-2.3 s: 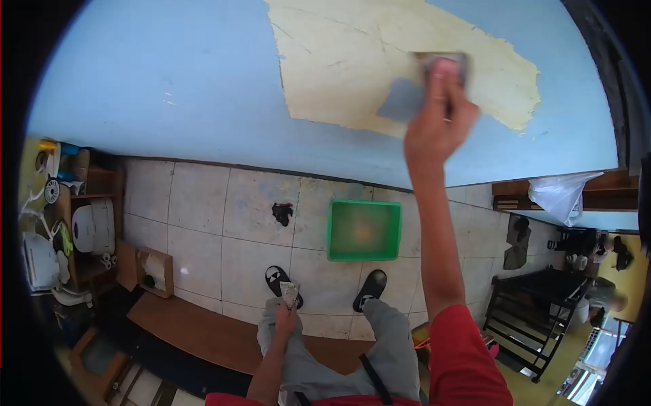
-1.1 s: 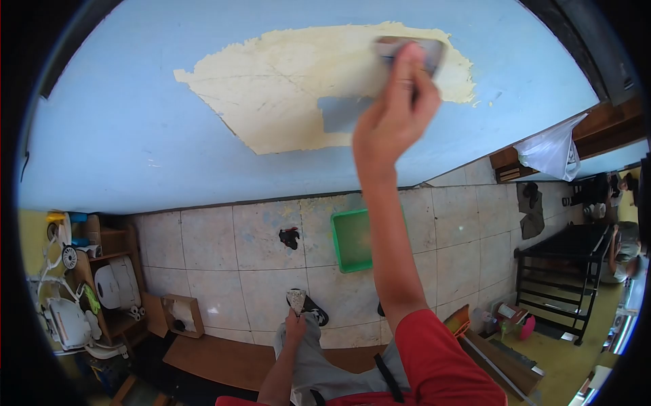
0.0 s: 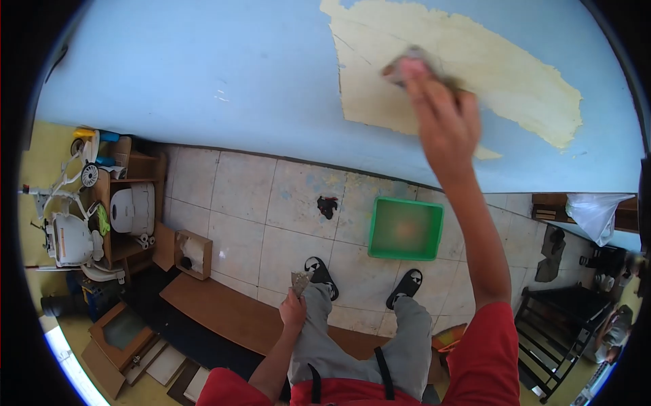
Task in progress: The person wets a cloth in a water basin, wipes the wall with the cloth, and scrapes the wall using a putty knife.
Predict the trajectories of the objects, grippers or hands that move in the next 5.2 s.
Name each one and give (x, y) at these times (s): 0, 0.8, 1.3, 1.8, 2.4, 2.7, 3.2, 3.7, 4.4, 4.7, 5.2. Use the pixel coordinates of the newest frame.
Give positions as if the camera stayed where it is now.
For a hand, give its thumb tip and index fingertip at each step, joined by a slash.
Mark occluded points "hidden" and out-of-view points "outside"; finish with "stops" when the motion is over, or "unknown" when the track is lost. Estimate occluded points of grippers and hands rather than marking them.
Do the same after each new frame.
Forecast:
folded piece of sandpaper: (410, 66) (444, 76) (382, 257) (388, 188) (359, 240) stops
metal putty knife: (299, 283) (304, 285) (298, 255) (309, 155) (297, 134) (290, 121) (290, 116) (291, 118) (292, 118) hidden hidden
black and orange cloth: (328, 207) (328, 207) (328, 207) (328, 207) (328, 202) (354, 215) (384, 220) (395, 228) (397, 218) (392, 227) (411, 225)
left hand: (299, 295)/(289, 287) (307, 299)/(297, 290) (297, 270)/(289, 260) (309, 168)/(305, 164) (301, 127)/(301, 123) (300, 123)/(300, 120) (298, 120)/(299, 118) (299, 120)/(299, 118) (300, 120)/(300, 118) (285, 108)/(284, 102) (307, 132)/(300, 134)
right hand: (428, 95)/(411, 69) (445, 101)/(433, 78) (380, 258)/(381, 258) (384, 197)/(387, 193) (321, 209)/(322, 199) (353, 209)/(345, 208) (381, 221)/(388, 216) (393, 223)/(400, 223) (394, 218)/(401, 216) (389, 226)/(391, 226) (403, 225)/(408, 221)

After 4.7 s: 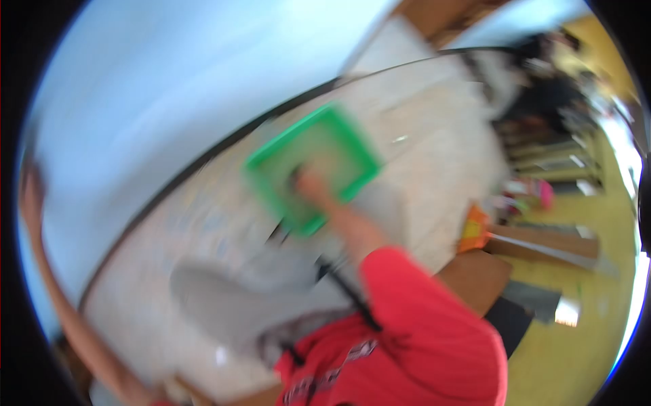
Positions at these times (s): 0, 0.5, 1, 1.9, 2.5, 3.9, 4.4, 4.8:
black and orange cloth: (298, 178) (319, 155) (304, 150) (308, 188) (310, 154) (314, 139) (327, 173) (319, 142)
right hand: (297, 182)/(300, 179) (312, 164)/(314, 155) (307, 164)/(307, 149) (312, 194)/(313, 178) (305, 177)/(302, 152) (314, 143)/(316, 134) (323, 176)/(327, 163) (315, 144)/(323, 129)

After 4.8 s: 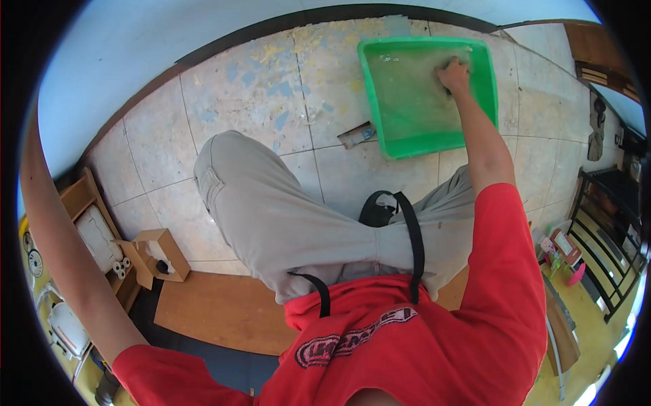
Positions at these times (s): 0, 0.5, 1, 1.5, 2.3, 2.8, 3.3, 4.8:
black and orange cloth: (449, 71) (416, 111) (444, 71) (395, 101) (420, 63) (428, 98) (429, 89) (463, 80)
right hand: (440, 70)/(454, 61) (412, 114)/(415, 100) (436, 74)/(450, 62) (391, 111)/(398, 93) (416, 73)/(421, 54) (427, 105)/(434, 97) (438, 94)/(436, 89) (457, 86)/(464, 73)

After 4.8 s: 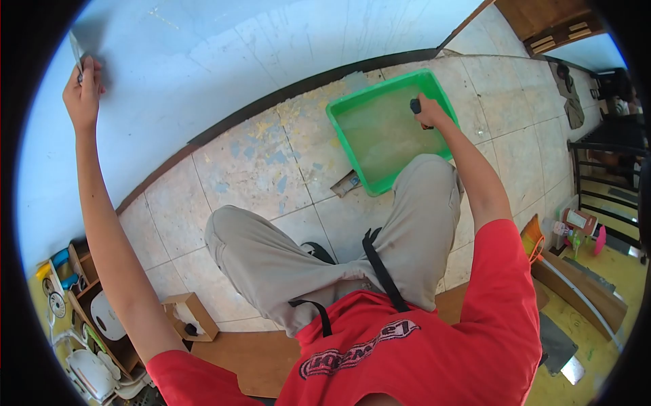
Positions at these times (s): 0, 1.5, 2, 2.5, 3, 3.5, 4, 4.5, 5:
metal putty knife: (77, 55) (307, 116) (313, 113) (320, 120) (321, 120) (303, 124) (309, 121) (297, 123) hidden
black and orange cloth: (418, 109) (428, 127) (428, 127) (408, 116) (405, 141) (406, 126) (403, 128) (410, 129) (432, 119)
left hand: (93, 58)/(101, 63) (310, 135)/(310, 148) (314, 130)/(314, 144) (320, 138)/(316, 151) (319, 138)/(315, 150) (300, 144)/(295, 148) (302, 140)/(294, 144) (295, 141)/(288, 141) unknown
right hand: (415, 116)/(418, 103) (389, 128)/(393, 112) (399, 161)/(396, 155) (400, 128)/(402, 110) (405, 150)/(407, 143) (408, 134)/(408, 123) (406, 130)/(409, 126) (409, 135)/(414, 138) (421, 110)/(426, 114)

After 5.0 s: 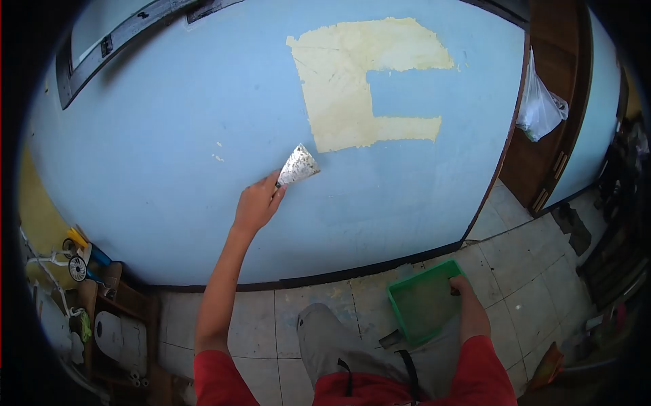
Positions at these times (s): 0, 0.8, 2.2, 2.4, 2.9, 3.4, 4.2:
metal putty knife: (297, 167) (251, 97) (249, 94) (250, 94) (251, 92) (242, 94) (225, 89)
black and orange cloth: (454, 289) (475, 97) (355, 66) (360, 129) (351, 118) (366, 143) (397, 142)
left hand: (284, 187)/(278, 174) (239, 107)/(234, 98) (239, 107)/(233, 103) (239, 108)/(233, 103) (239, 108)/(233, 103) (236, 108)/(229, 102) (226, 105)/(217, 105)
right hand: (447, 284)/(450, 287) (477, 89)/(485, 100) (352, 69)/(358, 62) (353, 132)/(360, 134) (344, 121)/(350, 121) (357, 148)/(366, 153) (390, 129)/(402, 128)

